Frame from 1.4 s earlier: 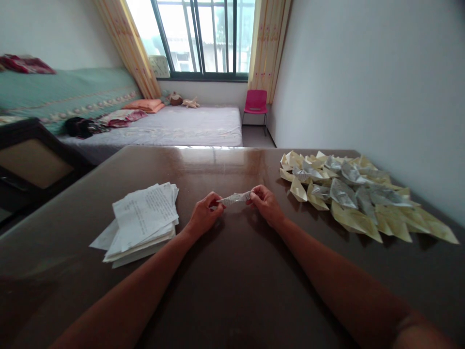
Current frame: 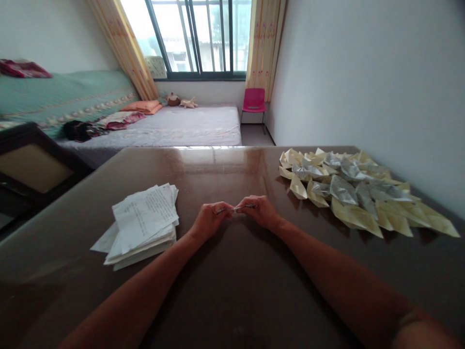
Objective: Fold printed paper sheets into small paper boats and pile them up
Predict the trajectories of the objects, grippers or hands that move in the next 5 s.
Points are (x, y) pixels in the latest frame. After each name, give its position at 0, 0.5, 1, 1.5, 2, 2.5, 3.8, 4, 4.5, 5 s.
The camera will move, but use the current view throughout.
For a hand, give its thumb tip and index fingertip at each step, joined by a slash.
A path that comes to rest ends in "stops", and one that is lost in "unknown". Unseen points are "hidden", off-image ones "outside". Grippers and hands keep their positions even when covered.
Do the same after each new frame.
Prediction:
small white paper boat: (235, 209) (236, 207) (236, 206) (237, 210) (237, 210) (231, 209) (289, 173) hidden hidden hidden
left hand: (231, 211)/(235, 212) (224, 215)/(228, 204) (225, 214)/(229, 215) (229, 213)/(234, 216) (230, 212)/(232, 215) (227, 209)/(227, 211) (227, 216)/(233, 216) (233, 222)/(236, 223) (159, 235)/(160, 219) (154, 226)/(157, 227)
right hand: (238, 210)/(237, 210) (248, 210)/(245, 199) (250, 209)/(245, 208) (242, 210)/(237, 204) (238, 210)/(236, 211) (235, 213)/(236, 213) (296, 172)/(300, 178) (267, 216)/(275, 221) (254, 248)/(262, 251) (242, 249)/(252, 252)

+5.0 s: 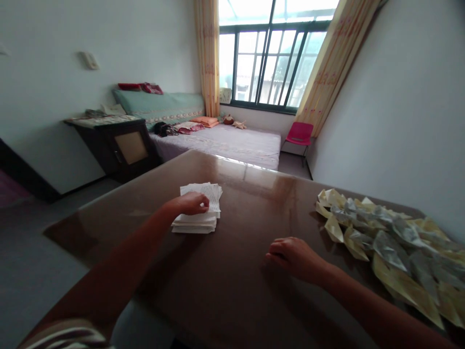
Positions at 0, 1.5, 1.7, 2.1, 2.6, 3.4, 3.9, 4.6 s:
white printed paper sheet: (201, 199) (267, 208) stops
left hand: (206, 210)/(206, 212) (257, 215)/(256, 206) (255, 213)/(254, 199) (254, 216)/(258, 214) (257, 221)/(265, 218) (263, 228)/(269, 222) (257, 224)/(256, 222) (253, 219)/(254, 219)
right hand: (269, 255)/(277, 264) (282, 212)/(283, 219) (280, 215)/(281, 214) (280, 215)/(276, 214) (280, 216)/(277, 213) (278, 228)/(272, 222) (283, 230)/(279, 231) (273, 224)/(274, 217)

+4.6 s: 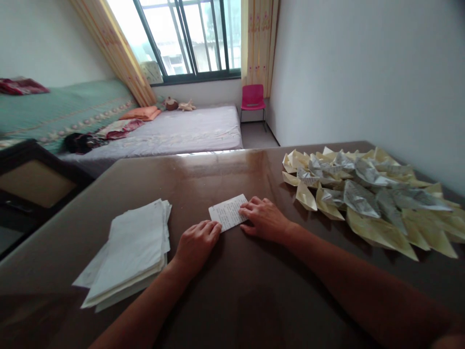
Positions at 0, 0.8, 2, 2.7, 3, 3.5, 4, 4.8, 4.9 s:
white printed paper sheet: (230, 212) (231, 214) (240, 218) (240, 218) (240, 218) (240, 219) (239, 219) (234, 222) (235, 223)
left hand: (216, 232)/(219, 229) (218, 230)/(220, 228) (223, 238)/(231, 231) (240, 252)/(238, 223) (239, 252)/(239, 226) (239, 254)/(240, 229) (239, 254)/(241, 233) (233, 248)/(239, 232) (234, 249)/(240, 234)
right hand: (241, 226)/(241, 215) (243, 225)/(237, 210) (244, 213)/(254, 215) (245, 212)/(251, 213) (245, 212)/(250, 213) (245, 213)/(252, 215) (248, 209)/(244, 199) (237, 244)/(235, 217) (238, 243)/(237, 216)

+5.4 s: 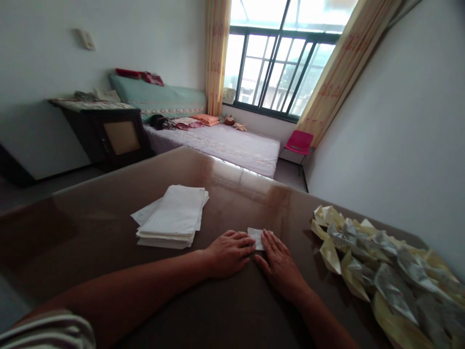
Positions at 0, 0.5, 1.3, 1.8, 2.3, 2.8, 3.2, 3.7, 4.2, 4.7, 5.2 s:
white printed paper sheet: (257, 238) (258, 235) (258, 235) (259, 236) (260, 237) (260, 238) (262, 235) (261, 236) (263, 237) (275, 249) (264, 241)
left hand: (250, 261)/(259, 248) (244, 256)/(257, 248) (243, 255)/(257, 246) (248, 257)/(258, 248) (250, 257)/(259, 248) (250, 256)/(259, 248) (249, 255)/(259, 246) (249, 254)/(256, 243) (247, 251)/(253, 248) (249, 244)/(264, 228) (251, 245)/(254, 243)

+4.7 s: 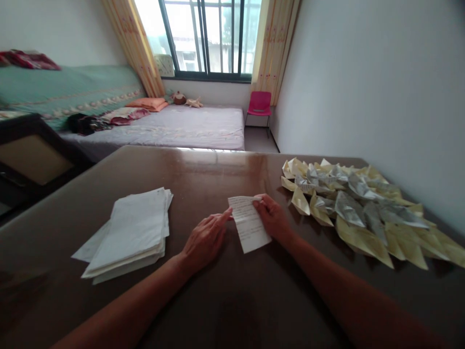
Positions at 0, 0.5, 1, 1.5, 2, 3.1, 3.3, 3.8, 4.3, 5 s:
white printed paper sheet: (249, 223) (239, 219) (233, 217) (233, 215) (233, 214) (234, 214) (234, 213) (232, 213) (232, 213) (234, 219)
left hand: (224, 229)/(232, 209) (228, 228)/(231, 224) (225, 237)/(233, 232) (223, 237)/(230, 233) (225, 239)/(235, 230) (223, 239)/(236, 231) (219, 229)/(226, 216) (221, 236)/(229, 220) (219, 232)/(224, 231) (224, 227)/(226, 226)
right hand: (256, 203)/(253, 206) (248, 208)/(249, 194) (246, 234)/(244, 234) (245, 220)/(252, 224) (245, 220)/(252, 224) (254, 232)/(252, 234) (251, 227)/(248, 227) (251, 216)/(243, 214) (244, 222)/(240, 216) (241, 232)/(242, 233)

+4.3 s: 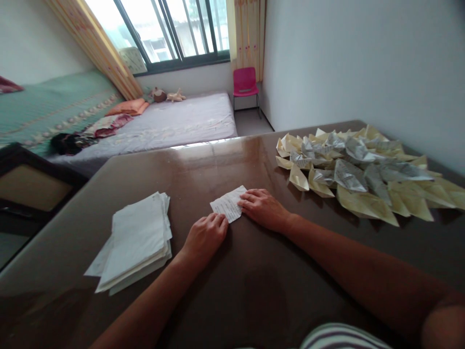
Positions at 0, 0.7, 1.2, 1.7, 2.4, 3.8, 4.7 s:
white printed paper sheet: (230, 205) (233, 210) (234, 209) (234, 209) (231, 209) (234, 217) (237, 216)
left hand: (220, 225)/(226, 223) (224, 219)/(226, 218) (227, 214)/(226, 207) (227, 214)/(227, 208) (238, 244)/(238, 220) (231, 232)/(233, 222) (232, 232)/(233, 217)
right hand: (243, 211)/(238, 206) (241, 221)/(243, 222) (238, 219)/(244, 221) (238, 218)/(243, 220) (238, 217)/(242, 217) (242, 217)/(235, 218) (252, 224)/(239, 214)

